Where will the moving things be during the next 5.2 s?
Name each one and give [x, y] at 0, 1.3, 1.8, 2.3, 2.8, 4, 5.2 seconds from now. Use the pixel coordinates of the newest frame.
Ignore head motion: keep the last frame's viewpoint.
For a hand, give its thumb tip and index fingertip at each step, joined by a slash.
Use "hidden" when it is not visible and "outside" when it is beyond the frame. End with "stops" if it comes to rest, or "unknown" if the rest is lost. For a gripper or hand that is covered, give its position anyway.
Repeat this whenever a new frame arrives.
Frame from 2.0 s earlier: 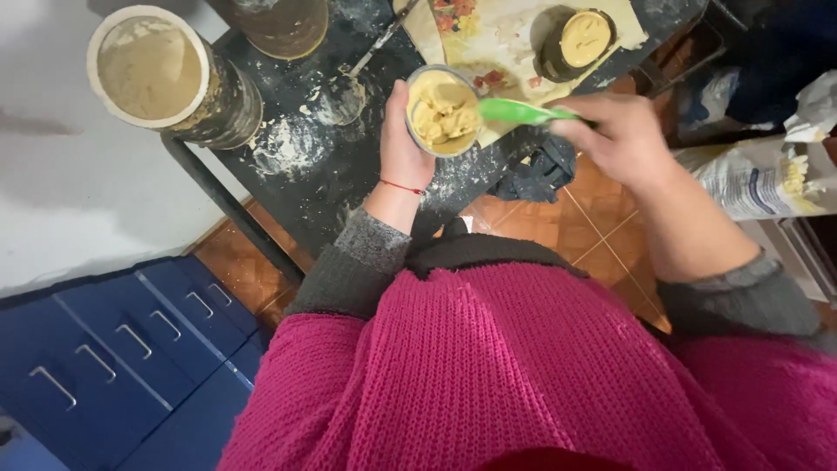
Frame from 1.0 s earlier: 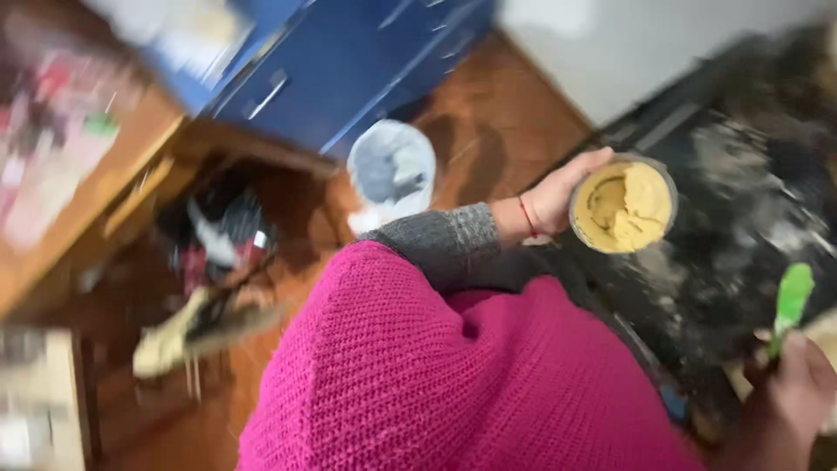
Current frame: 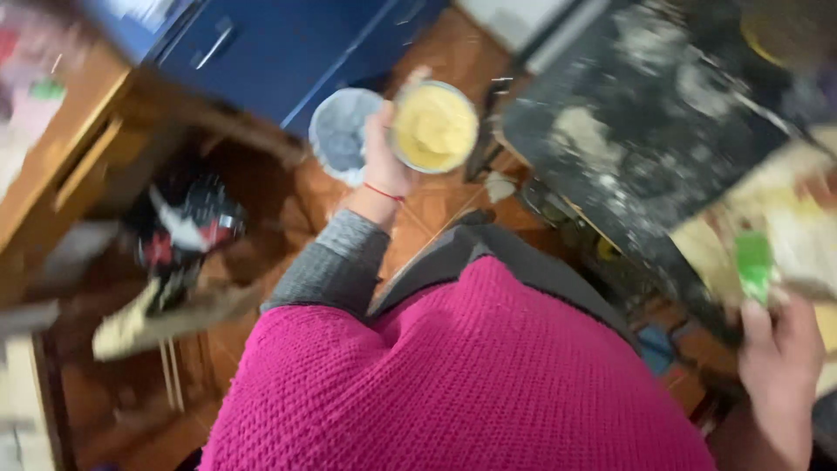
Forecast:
clear cup of yellow paste: [433, 127] [801, 296] [805, 304] [738, 255] [743, 262] [743, 254] [760, 259]
green plastic spatula: [755, 277] [813, 323] [762, 366] [829, 363] [823, 357] [828, 359] outside
left hand: [380, 104]/[418, 70] [823, 249]/[830, 283] [803, 251]/[823, 267] [712, 196]/[749, 220] [713, 201]/[737, 215] [716, 187]/[742, 206] [736, 192]/[769, 219]
right hand: [753, 309]/[757, 307] [827, 361]/outside [761, 373]/[780, 370] [824, 392]/outside [832, 392]/outside [822, 391]/outside outside

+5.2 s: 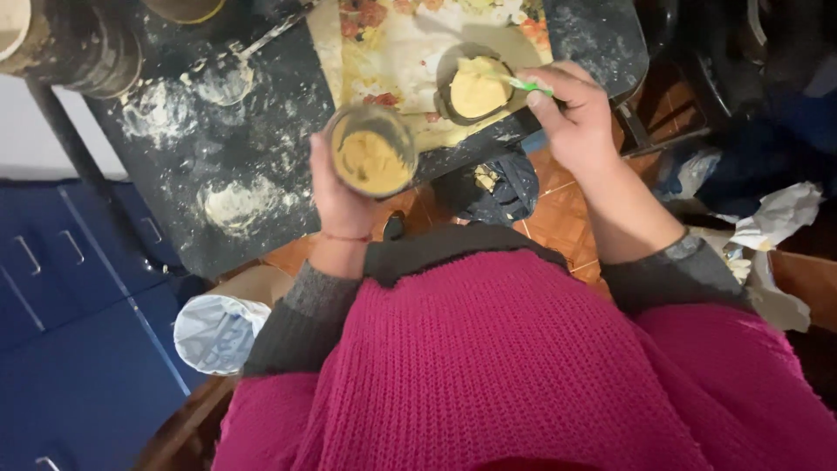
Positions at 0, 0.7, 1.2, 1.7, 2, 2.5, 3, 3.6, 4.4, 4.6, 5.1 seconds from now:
clear cup of yellow paste: [371, 152] [345, 161] [297, 163] [293, 154] stops
green plastic spatula: [523, 85] [400, 157] [357, 138] [281, 153] [295, 153] stops
brass flask lid: hidden hidden hidden hidden hidden hidden hidden hidden outside outside [741, 198]
left hand: [308, 139]/[352, 107] [295, 144]/[325, 114] [261, 164]/[274, 131] [292, 189]/[290, 167] [327, 239]/[339, 229] [505, 261]/[473, 263] [527, 243]/[539, 210] [638, 196]/[643, 171] [788, 177]/[788, 134] [780, 186]/[778, 145] [712, 226]/[767, 185]
right hand: [532, 92]/[523, 71] [422, 156]/[413, 139] [372, 159]/[357, 158] [311, 166]/[295, 140] [436, 194]/[432, 177] [626, 347]/[632, 367] [691, 347]/[705, 341] [814, 283]/[835, 278] outside outside [770, 145]/[672, 147]

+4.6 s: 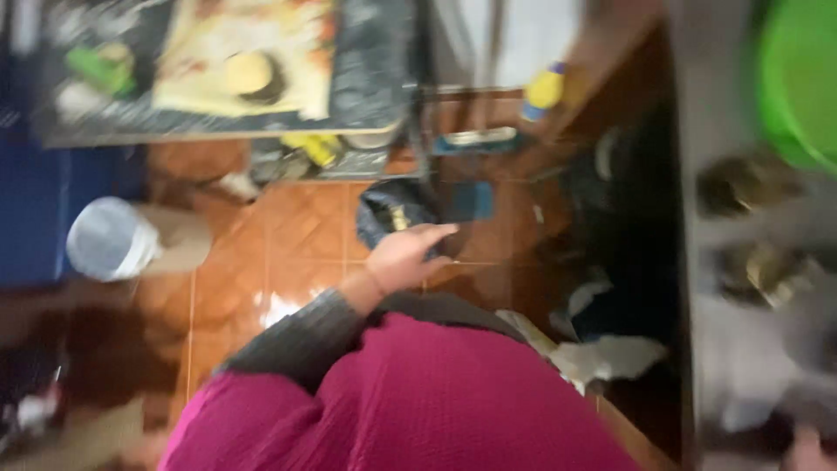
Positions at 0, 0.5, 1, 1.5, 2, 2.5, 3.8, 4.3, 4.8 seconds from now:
brass flask lid: [713, 397] [371, 239] [238, 116] [243, 79] [243, 75] [268, 85] [247, 79] stops
left hand: [447, 263]/[453, 227] [348, 258]/[366, 227] [237, 130]/[244, 107] [242, 103]/[251, 64] [245, 105]/[242, 51] [252, 82]/[247, 57] [88, 135]/[83, 117] unknown
right hand: [733, 424]/[718, 384] [400, 205]/[370, 191] [344, 209]/[369, 201] [340, 230]/[365, 216] [277, 104]/[283, 91] [275, 85]/[290, 74] [280, 108]/[265, 114] [138, 120]/[126, 94] [157, 107]/[116, 93]

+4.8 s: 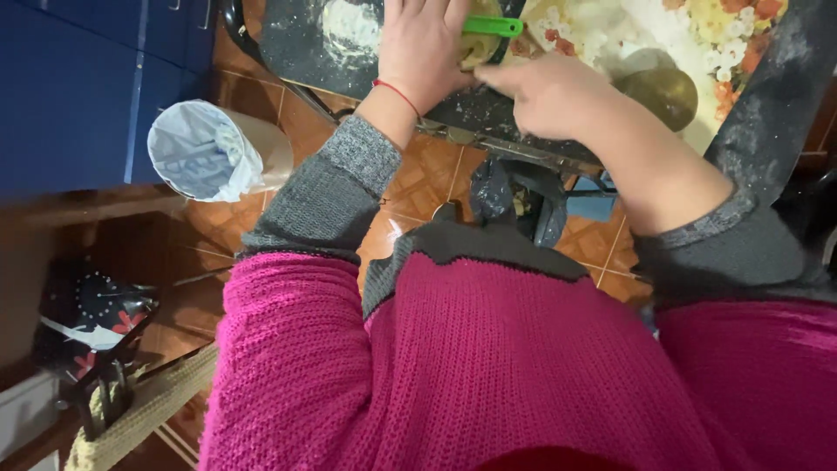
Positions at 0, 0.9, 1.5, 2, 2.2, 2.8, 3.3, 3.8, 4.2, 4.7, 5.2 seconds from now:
left hand: [472, 71]/outside [486, 65]/outside [482, 64]/outside [489, 93]/outside [593, 103]/[604, 27] [639, 144]/[660, 100] [564, 157]/[602, 132] [450, 71]/[465, 45] [455, 86]/[451, 74] [523, 123]/[504, 80] [616, 98]/[603, 47]
right hand: [525, 103]/[479, 66] [519, 127]/[483, 77] [509, 114]/[506, 98] [566, 174]/[561, 165] [639, 232]/[640, 207] [664, 314]/[677, 307] [677, 296]/[689, 276] [684, 249]/[691, 232] [667, 243]/[672, 219] [690, 166]/[695, 148] [651, 107]/[671, 85]

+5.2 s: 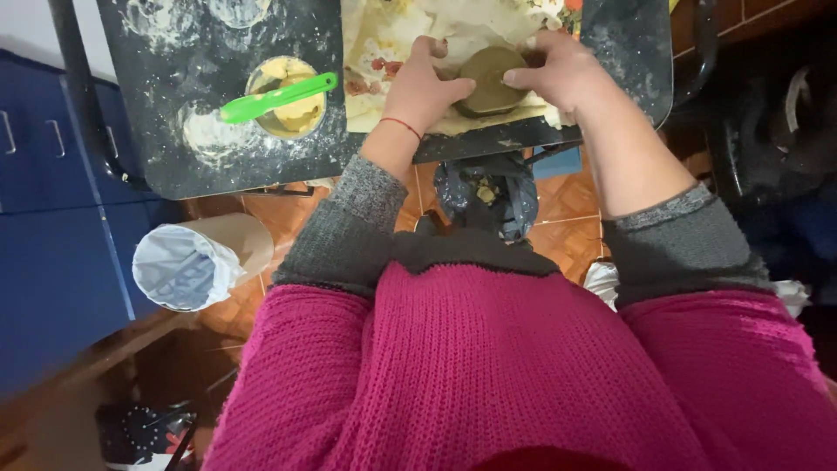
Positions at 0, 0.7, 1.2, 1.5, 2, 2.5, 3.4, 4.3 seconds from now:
left hand: [469, 88]/[438, 49] [454, 100]/[410, 52] [302, 145]/[254, 121] [326, 151]/[282, 78] [328, 131]/[274, 65] [363, 121]/[293, 33] [472, 149]/[500, 105] [292, 135]/[287, 144]
right hand: [508, 79]/[520, 50] [518, 63]/[483, 41] [516, 98]/[490, 121] [366, 134]/[319, 116] [359, 136]/[317, 105] [478, 178]/[439, 139] [606, 222]/[599, 193] [612, 184]/[605, 156]

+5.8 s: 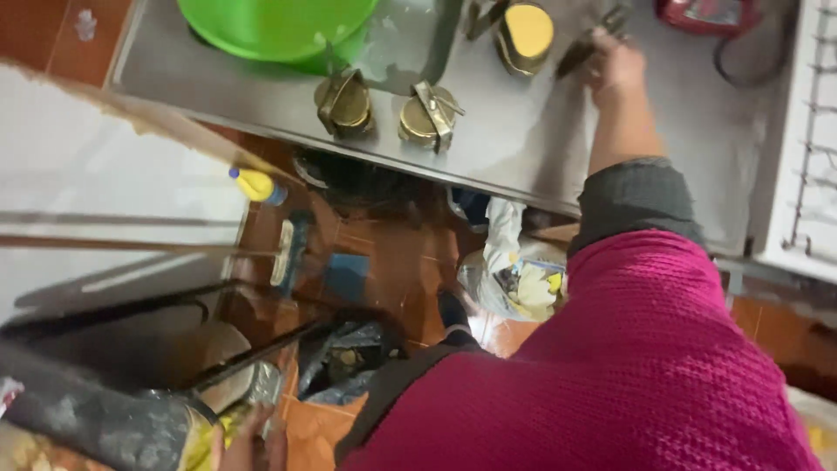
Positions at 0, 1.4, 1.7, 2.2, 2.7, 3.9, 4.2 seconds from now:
metal screw clamp: [591, 43] outside outside outside outside outside outside
left hand: [277, 429]/[260, 407] outside outside outside outside outside outside
right hand: [598, 34]/[600, 38] outside outside outside outside outside outside

